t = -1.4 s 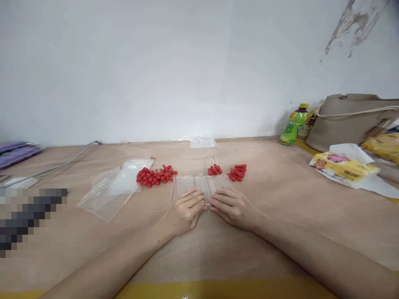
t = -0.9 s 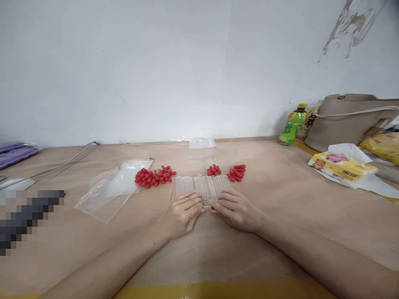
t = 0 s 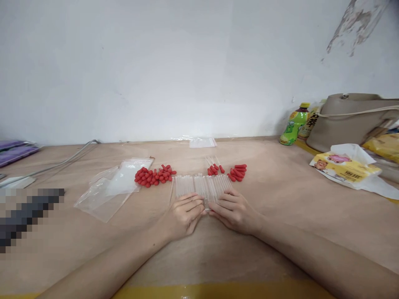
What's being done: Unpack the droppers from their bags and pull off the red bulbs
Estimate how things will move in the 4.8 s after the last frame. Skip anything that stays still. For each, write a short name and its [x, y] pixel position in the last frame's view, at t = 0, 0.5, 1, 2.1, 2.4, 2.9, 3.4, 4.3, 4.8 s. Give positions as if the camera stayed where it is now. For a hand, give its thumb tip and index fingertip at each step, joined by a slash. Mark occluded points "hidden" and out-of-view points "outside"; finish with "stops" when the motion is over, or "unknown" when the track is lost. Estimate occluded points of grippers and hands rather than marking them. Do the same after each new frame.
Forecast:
clear glass dropper tube: [205, 210] [206, 210] [192, 178] hidden hidden hidden hidden hidden hidden
red rubber bulb: [220, 200] [235, 180] [246, 164] [241, 165] stops
clear glass dropper tube: hidden hidden hidden hidden [218, 161] [217, 161] [220, 155] [207, 200] [207, 205]
red rubber bulb: [221, 169] [221, 169] [221, 169] [221, 169] [221, 169] [220, 169] [222, 164] [217, 203] [230, 189]
left hand: [204, 212]/[207, 212] [198, 211]/[203, 210] [188, 184]/[196, 179] [194, 203]/[199, 197] [194, 202]/[199, 197] [194, 202]/[198, 199] [193, 202]/[198, 196] [204, 204]/[207, 200] [202, 208]/[206, 205]
right hand: [212, 211]/[210, 207] [223, 209]/[216, 206] [248, 167]/[243, 161] [245, 168]/[243, 167] [251, 164]/[250, 164] [226, 164]/[228, 167] [223, 160]/[226, 164] [215, 206]/[211, 196] [216, 208]/[211, 205]

